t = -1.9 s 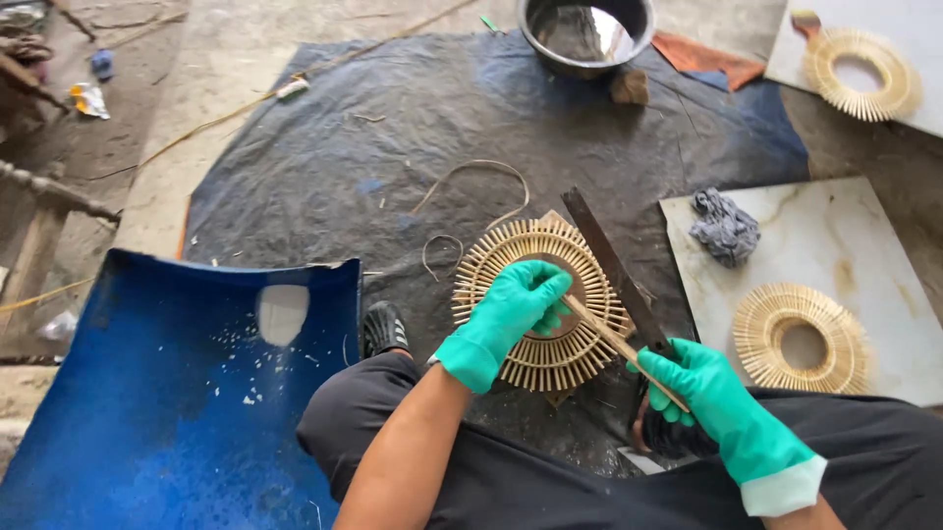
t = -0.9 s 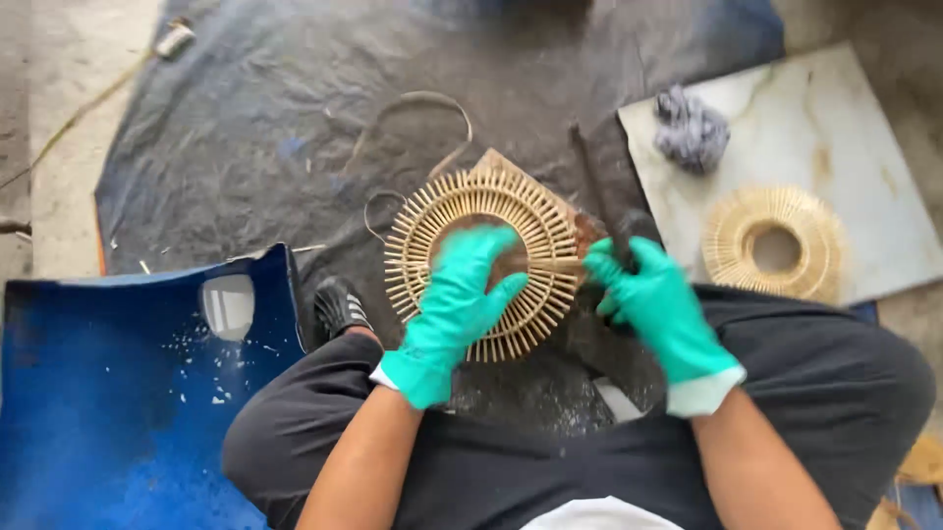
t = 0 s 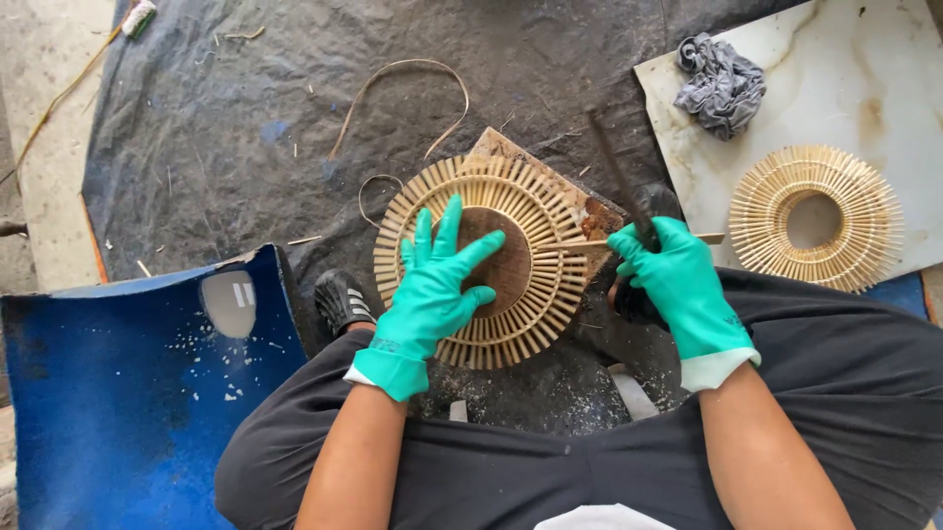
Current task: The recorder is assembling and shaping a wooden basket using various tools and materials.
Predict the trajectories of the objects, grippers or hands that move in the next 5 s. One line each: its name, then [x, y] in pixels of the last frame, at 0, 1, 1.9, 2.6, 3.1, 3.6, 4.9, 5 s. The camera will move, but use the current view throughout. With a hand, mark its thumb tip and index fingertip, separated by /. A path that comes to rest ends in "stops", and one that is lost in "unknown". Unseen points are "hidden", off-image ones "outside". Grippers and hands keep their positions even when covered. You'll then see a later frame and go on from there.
round bamboo basket frame with wooden center disc: [480, 262] [482, 255] [486, 267] [491, 261] [485, 260] [487, 264] [501, 250] [501, 248]
flat bamboo stick: [631, 243] [618, 303] [613, 404] [648, 252] [634, 389] [614, 399] [637, 243] [639, 244]
long dark machete blade: [628, 199] [675, 291] [641, 389] [664, 228] [659, 366] [644, 393] [642, 215] [643, 218]
left hand: [491, 300]/[494, 237] [509, 298]/[485, 221] [508, 308]/[499, 222] [518, 309]/[497, 228] [520, 305]/[487, 225] [517, 307]/[488, 224] stops
right hand: [612, 241]/[623, 241] [647, 294]/[626, 286] [625, 365]/[604, 347] [627, 245]/[651, 247] [651, 346]/[637, 321] [621, 371]/[606, 349] [616, 240]/[652, 238] [616, 243]/[652, 243]

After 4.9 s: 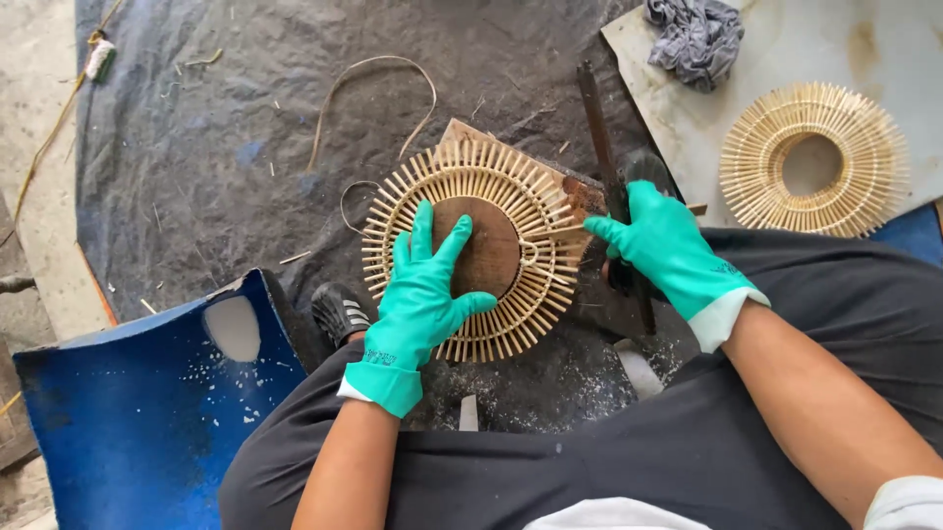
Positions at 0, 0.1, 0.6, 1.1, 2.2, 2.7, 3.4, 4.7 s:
flat bamboo stick: [613, 224] [615, 225] [615, 234] [597, 332] [621, 256] [583, 313] stops
long dark machete blade: [614, 194] [616, 197] [613, 207] [741, 356] [630, 215] [703, 324] [700, 325] [703, 347]
left hand: [492, 307]/[466, 221] [488, 307]/[467, 221] [493, 306]/[474, 226] [495, 310]/[471, 232] [492, 309]/[466, 231] [489, 298]/[464, 230] [482, 308]/[473, 234] [467, 314]/[480, 246]
right hand: [590, 224]/[628, 217] [590, 227]/[630, 222] [588, 232]/[625, 225] [604, 331]/[593, 302] [595, 253]/[610, 253] [571, 314]/[562, 295] [578, 310]/[570, 289] [572, 322]/[567, 300]

